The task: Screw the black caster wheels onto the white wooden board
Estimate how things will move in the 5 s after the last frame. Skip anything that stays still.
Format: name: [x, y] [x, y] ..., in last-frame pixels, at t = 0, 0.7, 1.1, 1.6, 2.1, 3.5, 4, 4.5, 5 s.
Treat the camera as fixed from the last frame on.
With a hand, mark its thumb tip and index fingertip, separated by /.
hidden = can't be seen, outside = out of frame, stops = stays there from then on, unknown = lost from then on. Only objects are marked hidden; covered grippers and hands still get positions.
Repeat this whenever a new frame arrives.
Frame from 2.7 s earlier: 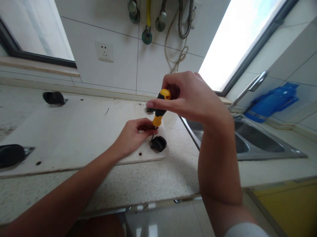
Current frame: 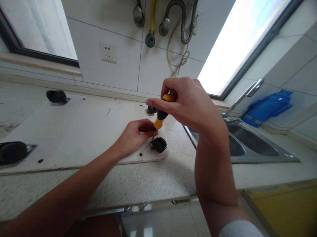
yellow and black screwdriver: [160, 118] [160, 116] [162, 118] [161, 117] [159, 116] [192, 138] [185, 132] [185, 139] [175, 140]
left hand: [160, 133]/[158, 129] [159, 133]/[159, 130] [159, 133]/[160, 131] [158, 132]/[159, 130] [158, 133]/[159, 132] [158, 152]/[162, 141] [154, 147]/[159, 137] [151, 146]/[152, 147] [147, 146]/[150, 147]
right hand: [151, 102]/[162, 102] [157, 102]/[166, 97] [151, 103]/[168, 105] [151, 109]/[169, 105] [151, 110]/[168, 106] [208, 133]/[204, 140] [192, 135]/[192, 135] [169, 145]/[176, 136] [165, 143]/[166, 141]

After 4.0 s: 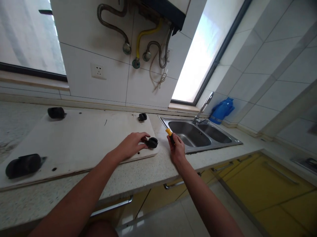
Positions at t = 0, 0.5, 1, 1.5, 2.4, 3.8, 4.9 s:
yellow and black screwdriver: [169, 132] [170, 136] [163, 138] [156, 151] [154, 152] [150, 153] [156, 149]
left hand: [148, 145]/[151, 138] [146, 145]/[146, 147] [142, 146]/[144, 147] [141, 149]/[143, 149] [141, 146]/[140, 151] [140, 152]/[143, 148] outside
right hand: [173, 133]/[174, 134] [159, 142]/[163, 135] [156, 141]/[156, 140] [155, 153]/[151, 147] [153, 154]/[150, 148] [150, 155]/[148, 146] [154, 149]/[152, 145]

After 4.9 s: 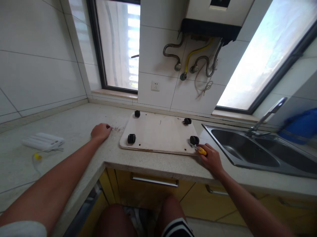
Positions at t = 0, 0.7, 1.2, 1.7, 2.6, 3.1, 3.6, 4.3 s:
yellow and black screwdriver: [201, 151] [206, 151] [227, 225] [220, 228] hidden hidden outside [213, 141]
small metal screw: hidden [142, 114] [229, 185] [227, 205] hidden hidden [220, 198] hidden
left hand: [112, 128]/[110, 128] [144, 113]/[140, 111] [233, 191]/[217, 174] [238, 213]/[218, 194] outside [242, 228]/[239, 198] [200, 133]/[201, 134] [198, 139]/[200, 138]
right hand: [199, 150]/[196, 147] [203, 150]/[201, 149] [216, 216]/outside [209, 220]/outside unknown

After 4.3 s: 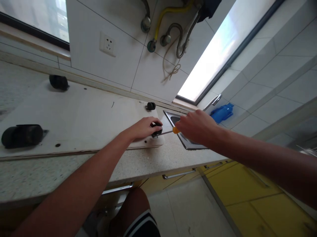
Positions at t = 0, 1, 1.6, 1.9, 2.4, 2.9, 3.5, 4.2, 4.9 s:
yellow and black screwdriver: [177, 130] [173, 129] [167, 128] [170, 127] [173, 124] [171, 124] [170, 126] [166, 122] [167, 123]
left hand: [162, 128]/[163, 126] [162, 129]/[162, 127] [161, 129]/[162, 128] [162, 129]/[162, 127] [167, 133]/[168, 129] [166, 131]/[166, 129] [166, 131]/[167, 130] [164, 131]/[165, 131] [163, 130]/[164, 131]
right hand: [179, 129]/[182, 132] [174, 129]/[178, 131] [165, 128]/[163, 128] [171, 127]/[170, 124] [166, 130]/[174, 128] [165, 123]/[179, 126] [166, 129]/[176, 126] [168, 125]/[168, 123] [167, 123]/[168, 125]

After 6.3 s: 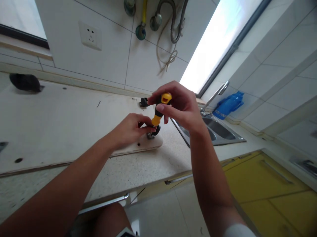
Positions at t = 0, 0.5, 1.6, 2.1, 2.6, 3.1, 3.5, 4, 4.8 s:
yellow and black screwdriver: [158, 115] [165, 114] [165, 113] [167, 113] [167, 115] [167, 115] [166, 116] [168, 117] [175, 117]
left hand: [156, 129]/[157, 130] [156, 129]/[155, 129] [159, 129]/[155, 128] [158, 128]/[157, 128] [158, 128]/[156, 127] [159, 128]/[158, 128] [159, 128]/[158, 128] [157, 123]/[155, 123] [157, 136]/[158, 124]
right hand: [155, 104]/[152, 94] [170, 104]/[172, 87] [166, 109]/[176, 83] [174, 107]/[166, 92] [169, 111]/[168, 98] [169, 109]/[160, 103] [171, 111]/[159, 106] [170, 109]/[161, 107] [184, 110]/[176, 111]

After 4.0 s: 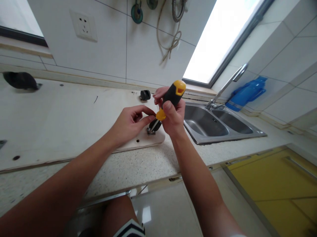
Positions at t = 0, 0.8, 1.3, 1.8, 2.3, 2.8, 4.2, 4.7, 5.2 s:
yellow and black screwdriver: [164, 110] [180, 110] [177, 111] [185, 108] [199, 143] [190, 140] stops
black caster wheel: [155, 126] [155, 124] [155, 126] [155, 126] [155, 125] [158, 127] hidden [148, 126] [147, 125]
left hand: [155, 118]/[154, 117] [158, 131]/[159, 119] [155, 133]/[157, 116] [152, 133]/[152, 109] [154, 131]/[155, 121] [160, 132]/[157, 130] [163, 148]/[163, 133] [160, 140]/[164, 135] [161, 139]/[160, 132]
right hand: [165, 100]/[157, 99] [190, 102]/[181, 104] [186, 104]/[177, 105] [200, 98]/[189, 101] [218, 135]/[201, 138] [206, 127]/[194, 131] [203, 126]/[192, 131] unknown

